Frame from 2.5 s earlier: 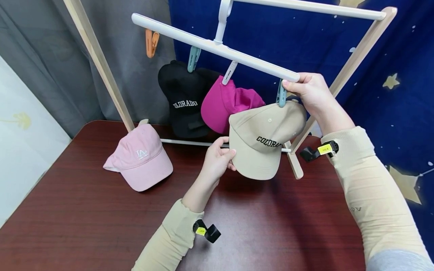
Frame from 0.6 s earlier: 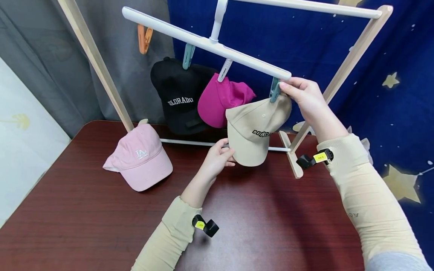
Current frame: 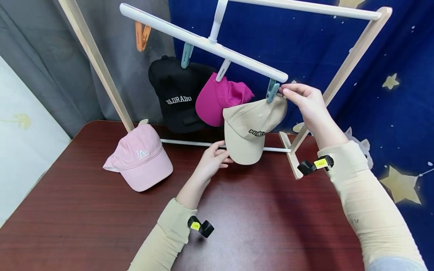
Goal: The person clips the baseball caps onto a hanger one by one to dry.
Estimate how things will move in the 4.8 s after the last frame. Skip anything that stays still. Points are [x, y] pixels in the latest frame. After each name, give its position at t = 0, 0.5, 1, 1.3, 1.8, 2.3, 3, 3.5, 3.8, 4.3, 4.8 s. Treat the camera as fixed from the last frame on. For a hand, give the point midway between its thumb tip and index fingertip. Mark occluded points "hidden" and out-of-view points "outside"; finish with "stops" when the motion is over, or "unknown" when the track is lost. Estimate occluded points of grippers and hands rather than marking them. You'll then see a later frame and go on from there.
left hand: [225, 146] [219, 146] [208, 144] [201, 143] [186, 140] [169, 139] [126, 135] [103, 137] [92, 140] [87, 141] [85, 144]
right hand: [278, 89] [281, 89] [285, 88] [289, 86] [290, 84] [287, 86] [265, 96] [249, 107] [238, 115] [221, 126] [210, 136]

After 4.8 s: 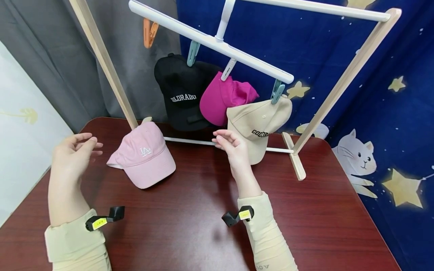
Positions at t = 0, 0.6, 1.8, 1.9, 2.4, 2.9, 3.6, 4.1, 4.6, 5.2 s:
left hand: [90, 138] [92, 140] [101, 145] [102, 145] [105, 147] [106, 149] [109, 151] [109, 152] stops
right hand: [213, 135] [204, 143] [187, 153] [185, 154] [182, 158] [179, 161] [177, 163] [175, 163] stops

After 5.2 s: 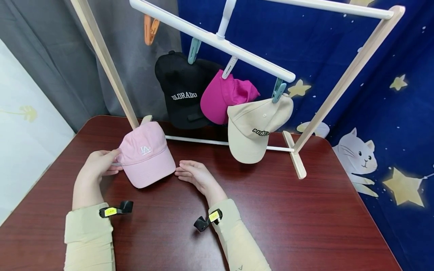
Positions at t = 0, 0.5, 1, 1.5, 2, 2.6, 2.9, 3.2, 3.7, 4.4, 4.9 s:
light pink LA baseball cap: [144, 154] [146, 153] [147, 152] [147, 151] [146, 150] [143, 147] [143, 144] [144, 141] [145, 136] [148, 132] [150, 130]
left hand: [113, 152] [114, 153] [115, 150] [115, 148] [112, 145] [108, 142] [107, 139] [109, 136] [115, 134] [117, 131] [115, 135]
right hand: [175, 164] [170, 166] [171, 165] [170, 166] [169, 165] [167, 162] [167, 160] [167, 159] [168, 155] [170, 151] [172, 150]

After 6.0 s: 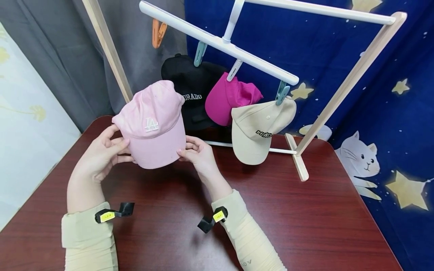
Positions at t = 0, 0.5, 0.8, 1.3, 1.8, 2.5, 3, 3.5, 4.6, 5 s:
light pink LA baseball cap: [152, 124] [148, 121] [148, 120] [146, 116] [145, 111] [141, 108] [140, 107] [143, 110] [141, 104] [142, 101]
left hand: [126, 132] [120, 128] [120, 127] [117, 125] [117, 121] [114, 119] [112, 119] [115, 121] [110, 111] [110, 107]
right hand: [175, 145] [173, 141] [173, 138] [173, 133] [174, 126] [172, 122] [172, 119] [173, 117] [170, 113] [170, 112]

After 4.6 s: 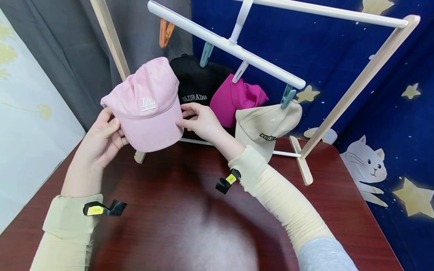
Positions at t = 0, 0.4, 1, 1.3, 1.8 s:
right hand: [174, 114] [175, 113] [176, 103] [181, 84] [183, 58]

